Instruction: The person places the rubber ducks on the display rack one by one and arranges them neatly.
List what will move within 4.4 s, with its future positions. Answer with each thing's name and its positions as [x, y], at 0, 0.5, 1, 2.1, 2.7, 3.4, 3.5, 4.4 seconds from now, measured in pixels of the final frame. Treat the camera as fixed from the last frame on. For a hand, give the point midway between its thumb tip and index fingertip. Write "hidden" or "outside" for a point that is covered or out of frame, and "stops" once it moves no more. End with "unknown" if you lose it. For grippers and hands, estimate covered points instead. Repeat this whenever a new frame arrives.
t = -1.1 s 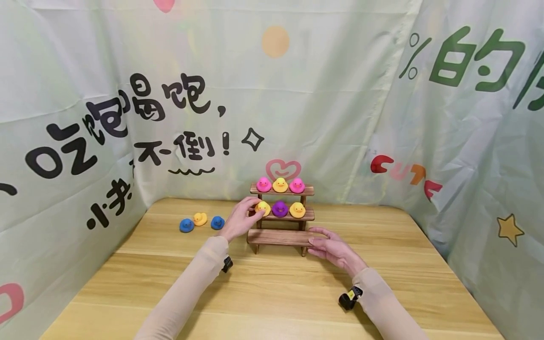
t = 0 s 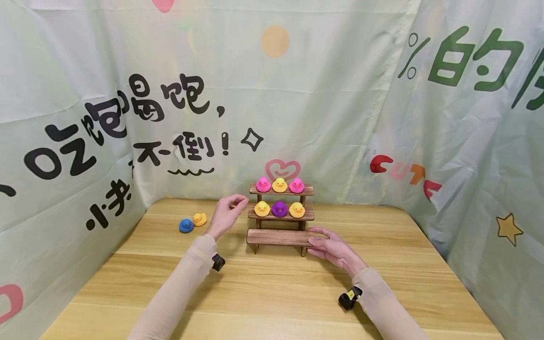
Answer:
blue rubber duck: [218, 224] [218, 224] [218, 224] [219, 225] [218, 227] [225, 219] [226, 220] [237, 222]
left hand: [252, 201] [239, 205] [226, 212] [223, 225] [224, 226] [231, 219] [232, 219] [242, 221]

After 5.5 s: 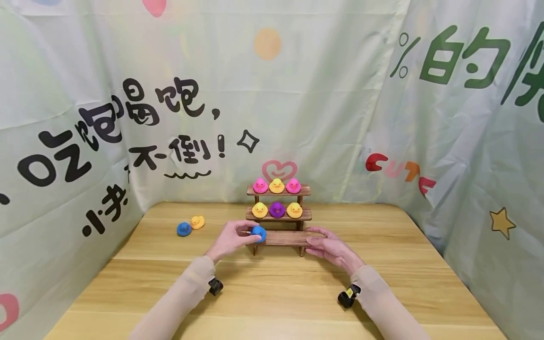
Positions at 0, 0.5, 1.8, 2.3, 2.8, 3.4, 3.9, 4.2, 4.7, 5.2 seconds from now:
blue rubber duck: [258, 234] [269, 236] [292, 235] stops
left hand: [265, 234] [276, 236] [300, 234] [302, 235] [302, 235] [302, 234] [302, 234] [298, 233] [286, 231] [259, 214]

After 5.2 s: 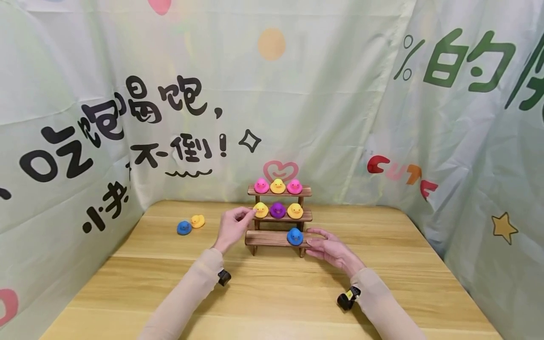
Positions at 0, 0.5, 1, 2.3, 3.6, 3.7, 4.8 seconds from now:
yellow rubber duck: [197, 221] [197, 221] hidden [199, 221] [199, 217] [200, 214] [213, 211]
left hand: [260, 215] [241, 207] [220, 201] [200, 216] [203, 216] [205, 214] [220, 212]

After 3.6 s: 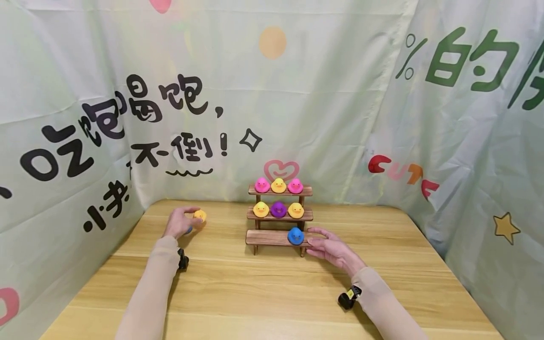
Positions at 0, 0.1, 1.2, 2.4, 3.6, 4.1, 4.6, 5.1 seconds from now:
yellow rubber duck: [200, 216] [201, 214] [214, 210] [237, 228] [247, 226] [256, 229] [266, 232] [272, 235]
left hand: [204, 216] [205, 213] [221, 211] [243, 230] [254, 229] [263, 233] [273, 235] [280, 238]

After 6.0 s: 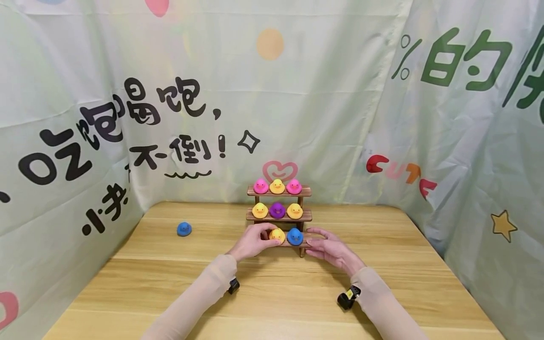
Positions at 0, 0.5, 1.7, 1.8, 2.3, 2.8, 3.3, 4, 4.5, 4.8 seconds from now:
left hand: [285, 238] [284, 237] [283, 239] [282, 239] [271, 233] [254, 224] [239, 227] [206, 219] [189, 219] [187, 223]

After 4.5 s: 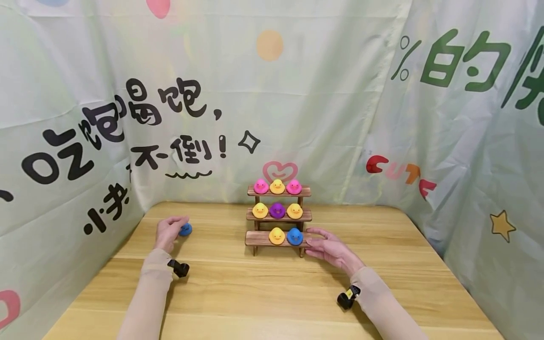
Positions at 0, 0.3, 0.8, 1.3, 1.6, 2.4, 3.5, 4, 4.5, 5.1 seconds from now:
blue rubber duck: [185, 230] [185, 229] [185, 229] [185, 230] [186, 229] [200, 230] [233, 228] [243, 230] [251, 233] [258, 235]
left hand: [190, 219] [188, 223] [189, 224] [191, 227] [192, 227] [206, 228] [239, 228] [249, 231] [257, 234] [265, 237]

